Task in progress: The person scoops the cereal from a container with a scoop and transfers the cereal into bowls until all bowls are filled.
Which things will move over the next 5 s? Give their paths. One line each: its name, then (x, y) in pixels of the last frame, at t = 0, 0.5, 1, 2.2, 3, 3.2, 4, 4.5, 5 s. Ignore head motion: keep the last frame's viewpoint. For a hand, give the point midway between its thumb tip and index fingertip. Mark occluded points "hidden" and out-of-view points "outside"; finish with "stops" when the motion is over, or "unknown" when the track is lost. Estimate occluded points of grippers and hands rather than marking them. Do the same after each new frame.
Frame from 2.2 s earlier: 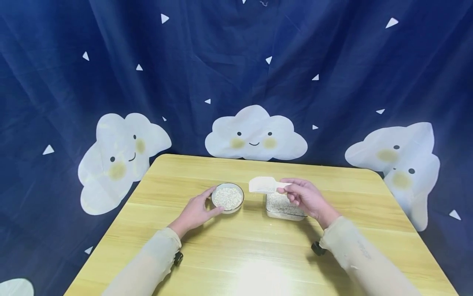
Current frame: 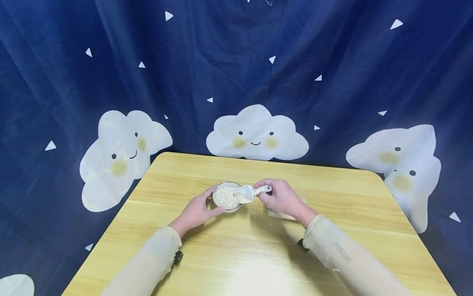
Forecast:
white plastic scoop: (248, 193) (248, 190) (241, 185) (306, 196) (299, 200) (302, 202) (293, 203) (302, 195) (300, 190)
left hand: (219, 198) (219, 198) (219, 198) (258, 200) (269, 201) stops
right hand: (255, 193) (254, 190) (251, 193) (318, 196) (302, 199) (305, 199) (306, 203) (317, 199) (316, 196)

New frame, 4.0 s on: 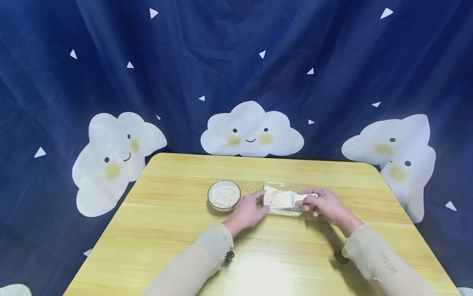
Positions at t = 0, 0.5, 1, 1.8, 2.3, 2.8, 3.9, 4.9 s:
white plastic scoop: (288, 199) (297, 190) (295, 186) (290, 182) (264, 183) (239, 188) (232, 184) (233, 182)
left hand: (266, 199) (267, 199) (266, 199) (215, 188) (211, 196) stops
right hand: (302, 199) (312, 195) (311, 191) (305, 185) (279, 183) (249, 187) (237, 184) (240, 187)

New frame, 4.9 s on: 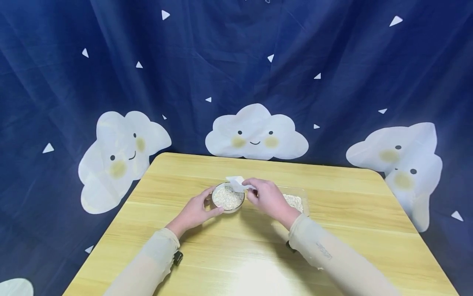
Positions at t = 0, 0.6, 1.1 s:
white plastic scoop: (238, 184) (259, 184) (300, 200)
right hand: (245, 189) (271, 188) (312, 200)

